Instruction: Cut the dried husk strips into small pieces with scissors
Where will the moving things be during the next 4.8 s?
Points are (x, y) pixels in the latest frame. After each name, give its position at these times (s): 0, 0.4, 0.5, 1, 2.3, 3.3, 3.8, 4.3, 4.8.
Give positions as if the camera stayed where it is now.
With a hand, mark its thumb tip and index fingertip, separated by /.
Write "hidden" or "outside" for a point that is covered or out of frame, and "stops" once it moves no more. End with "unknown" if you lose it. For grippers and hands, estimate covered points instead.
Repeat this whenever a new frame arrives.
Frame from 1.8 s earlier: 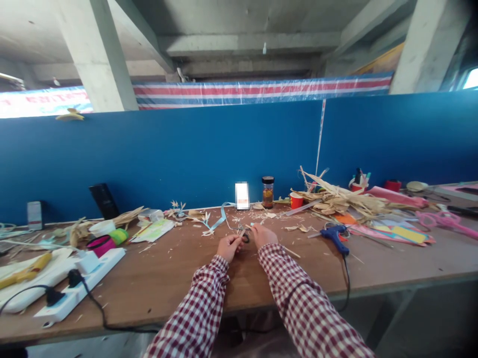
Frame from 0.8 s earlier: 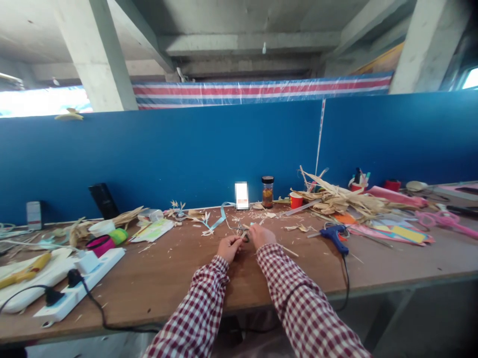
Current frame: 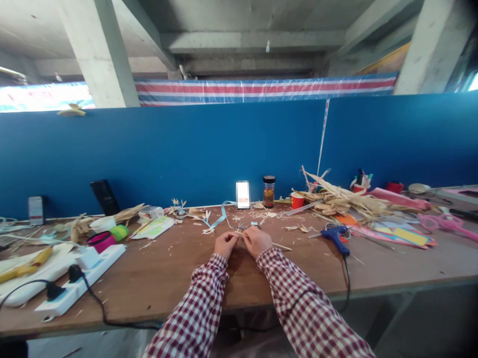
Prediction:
right hand: (244, 235)/(244, 236) (244, 235)/(243, 230) (244, 235)/(242, 230) (245, 231)/(245, 227) (240, 233)/(242, 221) (243, 234)/(244, 230) (242, 234)/(242, 223) (241, 237)/(242, 236) (241, 236)/(241, 233)

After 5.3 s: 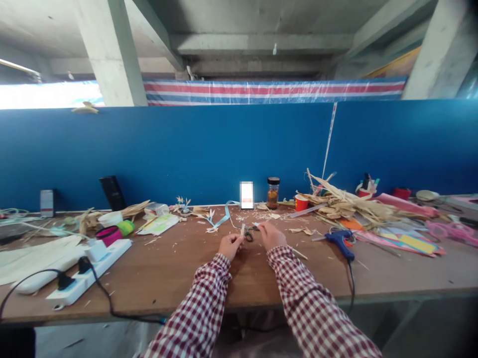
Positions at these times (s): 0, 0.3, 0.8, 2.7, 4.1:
dark-handled scissors: (250, 232) (250, 232) (250, 232) (264, 224) (248, 235)
long thin dried stalk: (293, 250) (278, 246) (295, 250) (296, 236) (296, 236)
left hand: (245, 236)/(246, 241) (247, 238)/(246, 242) (248, 238)/(248, 243) (240, 234)/(242, 235) (241, 233)/(241, 233)
right hand: (260, 226)/(260, 225) (246, 234)/(246, 223) (262, 226)/(261, 220) (262, 223)/(261, 220) (247, 232)/(242, 231)

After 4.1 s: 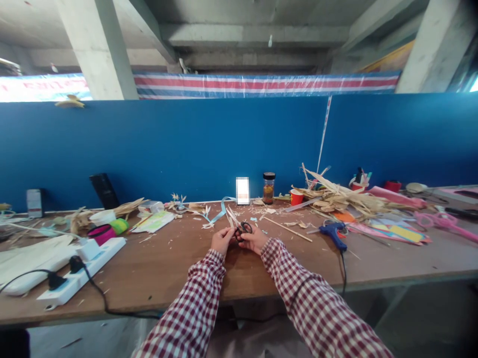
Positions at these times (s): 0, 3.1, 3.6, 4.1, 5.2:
dark-handled scissors: (240, 228) hidden hidden (252, 224) (233, 235)
small bunch of dried husk strips: (231, 223) (240, 232) (241, 232) (240, 232) (228, 230)
left hand: (236, 228)/(236, 228) (243, 235)/(243, 236) (244, 236)/(242, 237) (244, 236)/(242, 238) (231, 227)/(229, 226)

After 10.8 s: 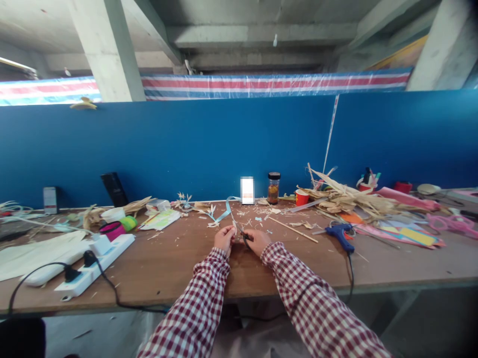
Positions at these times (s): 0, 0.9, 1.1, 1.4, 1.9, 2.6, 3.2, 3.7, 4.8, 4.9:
dark-handled scissors: (243, 234) (253, 230) (253, 229) (253, 229) (252, 228) (253, 228) (242, 235) stops
left hand: (233, 225)/(234, 223) (243, 231)/(243, 228) (243, 232)/(242, 227) (243, 232)/(243, 229) (243, 235)/(244, 229) (241, 231)/(241, 229) (235, 225)/(233, 225) stops
right hand: (242, 238)/(243, 236) (247, 226)/(246, 223) (248, 226)/(246, 223) (249, 226)/(248, 222) (246, 230)/(250, 218) (248, 226)/(248, 222) (240, 241)/(237, 236) (241, 242)/(237, 238) (240, 239)/(239, 238) (240, 237)/(240, 237)

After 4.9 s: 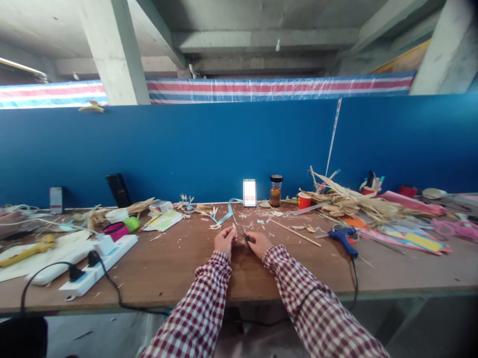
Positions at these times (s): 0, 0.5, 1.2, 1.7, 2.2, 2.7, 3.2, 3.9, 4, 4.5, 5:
left hand: (237, 227)/(235, 227) (237, 228)/(234, 229) (239, 229)/(235, 229) (244, 233)/(242, 229) stops
right hand: (242, 240)/(242, 239) (243, 240)/(242, 238) (243, 240)/(242, 235) (244, 239)/(240, 231) stops

